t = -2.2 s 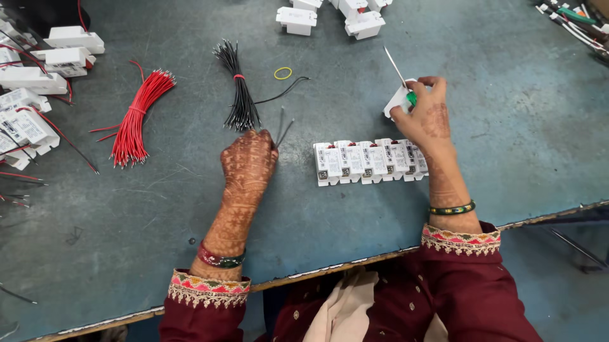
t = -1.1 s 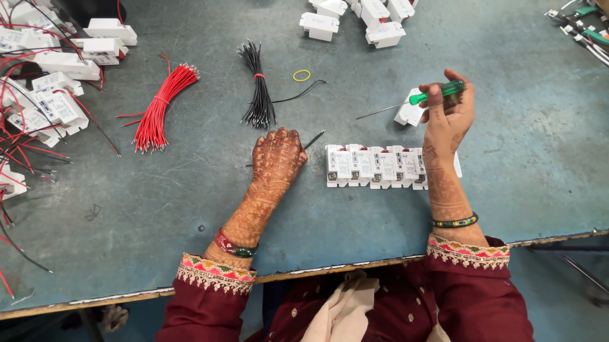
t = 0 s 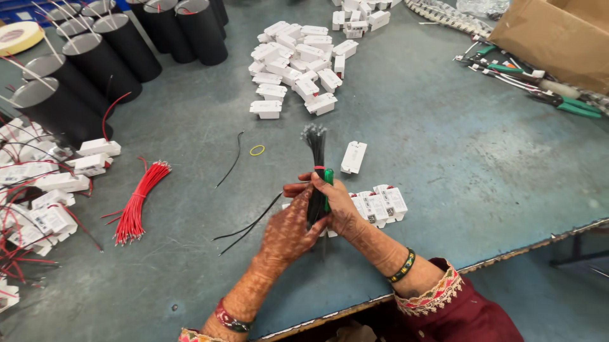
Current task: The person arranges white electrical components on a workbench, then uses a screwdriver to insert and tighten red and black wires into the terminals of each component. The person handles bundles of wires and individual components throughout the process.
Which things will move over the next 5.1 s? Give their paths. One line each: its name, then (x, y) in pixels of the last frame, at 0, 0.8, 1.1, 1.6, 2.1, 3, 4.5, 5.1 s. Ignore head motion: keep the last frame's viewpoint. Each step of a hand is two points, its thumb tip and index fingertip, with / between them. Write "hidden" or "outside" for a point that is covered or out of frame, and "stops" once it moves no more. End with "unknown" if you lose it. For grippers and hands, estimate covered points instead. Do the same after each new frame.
green-handled screwdriver: (327, 204) (303, 222) (299, 226) (300, 231) (293, 231) (287, 228) (298, 241) (297, 236)
bundle of black wires: (318, 179) (281, 198) (272, 203) (276, 207) (266, 207) (268, 215) (265, 211) (176, 181)
pink-red rubber band: (319, 168) (282, 189) (276, 196) (281, 199) (273, 198) (267, 199) (207, 174) (207, 174)
left hand: (323, 216)/(306, 189) (276, 196)/(269, 191) (269, 207)/(263, 197) (241, 180)/(235, 179) (265, 202)/(260, 196) (257, 200)/(243, 194) (277, 199)/(294, 201) (186, 181)/(182, 187)
right hand: (316, 174)/(301, 179) (283, 193)/(280, 207) (274, 200)/(272, 213) (281, 204)/(280, 220) (265, 217)/(263, 213) (268, 227)/(268, 224) (274, 218)/(279, 225) (279, 200)/(267, 206)

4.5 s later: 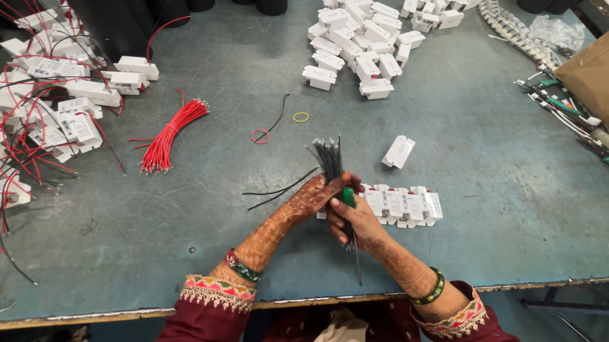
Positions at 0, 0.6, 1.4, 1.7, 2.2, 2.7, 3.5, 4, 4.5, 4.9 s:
green-handled screwdriver: (353, 228) (358, 223) (360, 218) (361, 218) (358, 221) (358, 223) (363, 226) (363, 224) (365, 226) (355, 227)
bundle of black wires: (336, 190) (237, 135) (275, 175) (275, 176) (274, 177) (268, 176) (251, 183) stops
bundle of red wires: (169, 133) (169, 133) (169, 133) (169, 133) (169, 133) (169, 133) (169, 133) (169, 133) (176, 132) (223, 110)
single black wire: (278, 121) (278, 121) (278, 121) (278, 121) (278, 121) (278, 121) (276, 118) (260, 137) (237, 164) (237, 164)
pink-red rubber band: (260, 137) (260, 137) (260, 137) (260, 137) (260, 137) (260, 137) (265, 133) (268, 145) (273, 160) (273, 160)
red rubber band: (171, 128) (171, 128) (171, 128) (171, 128) (171, 128) (171, 128) (171, 128) (171, 128) (179, 129) (226, 105)
left hand: (344, 181)/(353, 186) (247, 136)/(238, 141) (297, 182)/(286, 162) (298, 186)/(287, 163) (287, 173)/(284, 163) (280, 170)/(278, 163) (256, 132)/(247, 129) (257, 127)/(252, 122) (186, 132)/(159, 120) (224, 115)/(208, 105)
right hand: (335, 199)/(334, 207) (352, 182)/(329, 185) (357, 178)/(334, 183) (358, 177)/(334, 181) (355, 179)/(332, 182) (354, 182)/(332, 184) (359, 185)/(337, 188) (360, 183)/(337, 187) (364, 186)/(337, 189) (349, 183)/(322, 194)

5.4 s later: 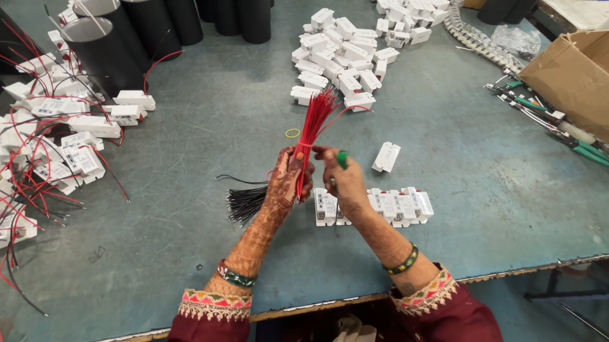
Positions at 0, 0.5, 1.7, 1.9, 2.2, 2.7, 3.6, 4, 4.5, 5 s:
green-handled screwdriver: (343, 171) (349, 158) (340, 187) (345, 188) (350, 174) (361, 171) (376, 166) (390, 163) (365, 169) (365, 171)
bundle of red wires: (307, 143) (340, 144) (323, 175) (313, 174) (332, 176) (347, 182) (387, 164) (407, 162) (373, 169) (378, 168)
red rubber band: (305, 145) (337, 144) (320, 186) (305, 175) (324, 187) (337, 199) hidden hidden (282, 39) (282, 39)
left hand: (299, 156)/(300, 150) (310, 150)/(308, 141) (322, 180)/(315, 169) (306, 164)/(301, 160) (322, 172)/(320, 165) (342, 192)/(340, 179) (358, 216)/(355, 202) (313, 169)/(308, 162) (349, 184)/(344, 174) (348, 190)/(346, 182)
right hand: (327, 156)/(317, 154) (336, 144)/(326, 159) (332, 155)/(316, 174) (344, 141)/(323, 167) (365, 148)/(318, 143) (340, 144)/(338, 158) (413, 119)/(403, 131) (431, 113)/(420, 126) (383, 125)/(375, 139) (392, 122)/(384, 136)

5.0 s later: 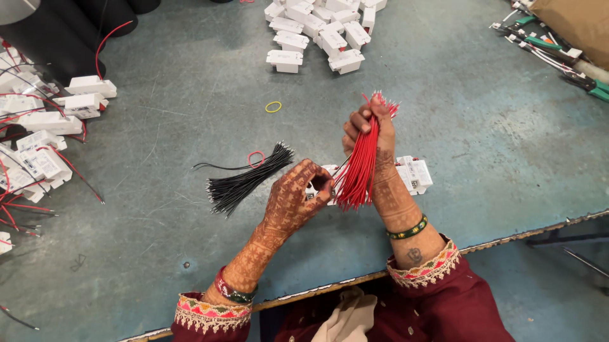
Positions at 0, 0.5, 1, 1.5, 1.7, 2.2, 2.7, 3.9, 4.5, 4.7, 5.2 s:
green-handled screwdriver: (349, 159) (356, 157) hidden hidden hidden hidden (354, 158) (387, 167) (386, 160) stops
bundle of black wires: (249, 180) (249, 180) (249, 180) (249, 180) (249, 180) (249, 180) (249, 180) (279, 190) (267, 181) (252, 183) (244, 184)
bundle of red wires: (364, 153) (370, 151) (345, 164) (333, 159) (333, 155) (335, 160) (303, 155) (255, 235) stops
left hand: (329, 186)/(326, 177) (330, 189)/(324, 181) (346, 206)/(327, 151) (322, 187)/(315, 166) (323, 189)/(327, 172) (330, 188)/(330, 175) (300, 184)/(313, 165) (292, 199)/(282, 170) (274, 185)/(277, 168) (259, 189)/(262, 171) (260, 191)/(258, 169)
right hand: (377, 99)/(368, 116) (389, 94)/(379, 113) (343, 132)/(339, 143) (332, 135)/(330, 138) (338, 135)/(334, 136) (343, 133)/(336, 139) (415, 121)/(355, 110) (418, 115)/(395, 130) (417, 109)/(392, 124) (417, 110)/(392, 125) (413, 111)/(387, 127)

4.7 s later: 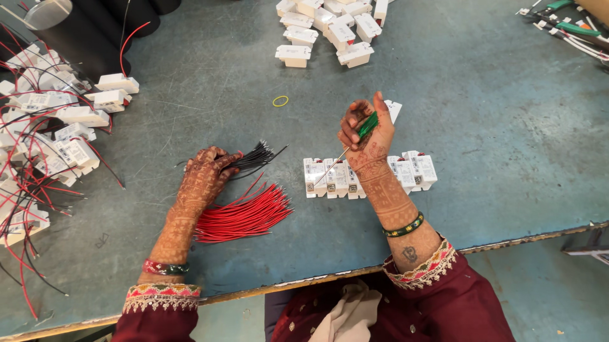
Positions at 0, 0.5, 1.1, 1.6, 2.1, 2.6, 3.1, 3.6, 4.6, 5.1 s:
green-handled screwdriver: (350, 144) (348, 146) (348, 151) (350, 149) (361, 158) (358, 161) (358, 161) (360, 157) (338, 145) (299, 161)
bundle of red wires: (241, 217) (241, 217) (236, 219) (233, 220) (192, 225) (197, 225) (188, 225) stops
small bunch of red wires: hidden hidden hidden hidden hidden hidden (182, 206) (156, 165) (258, 180) (254, 191)
left hand: (237, 172)/(241, 155) (238, 174)/(237, 154) (255, 219)/(253, 206) (263, 231)/(259, 205) (219, 237)/(216, 215) (201, 236)/(197, 217) (186, 208)/(183, 201) (161, 169)/(165, 162) (267, 183)/(260, 172) (267, 192)/(262, 183)
right hand: (382, 94)/(355, 109) (378, 95)/(351, 111) (380, 98)/(353, 114) (382, 98)/(356, 114) (398, 107)/(370, 122) (393, 109)/(366, 124) (394, 109)/(366, 124) (395, 108)/(366, 122) (394, 107)/(349, 125) (330, 121)/(316, 155)

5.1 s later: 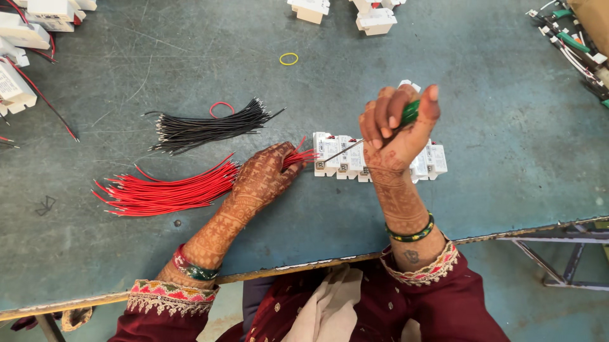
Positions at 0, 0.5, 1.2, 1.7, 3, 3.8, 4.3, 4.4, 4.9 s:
green-handled screwdriver: (375, 136) (378, 130) (375, 135) (381, 137) (414, 149) (424, 128) stops
small bunch of red wires: (282, 162) (290, 158) (296, 161) (307, 161) (306, 155) (300, 159) (336, 158) stops
left hand: (298, 166)/(290, 154) (308, 164)/(300, 150) (310, 169)/(304, 152) (322, 172)/(314, 150) (313, 157)/(312, 149) (318, 150)/(316, 142) (349, 160)/(342, 150) (350, 161)/(341, 150) (346, 159)/(335, 145)
right hand: (439, 92)/(395, 131) (440, 95)/(396, 127) (433, 105)/(392, 134) (425, 111)/(391, 135) (470, 118)/(427, 145) (457, 102)/(408, 131) (486, 102)/(436, 127) (491, 95)/(440, 122) (494, 94)/(440, 122)

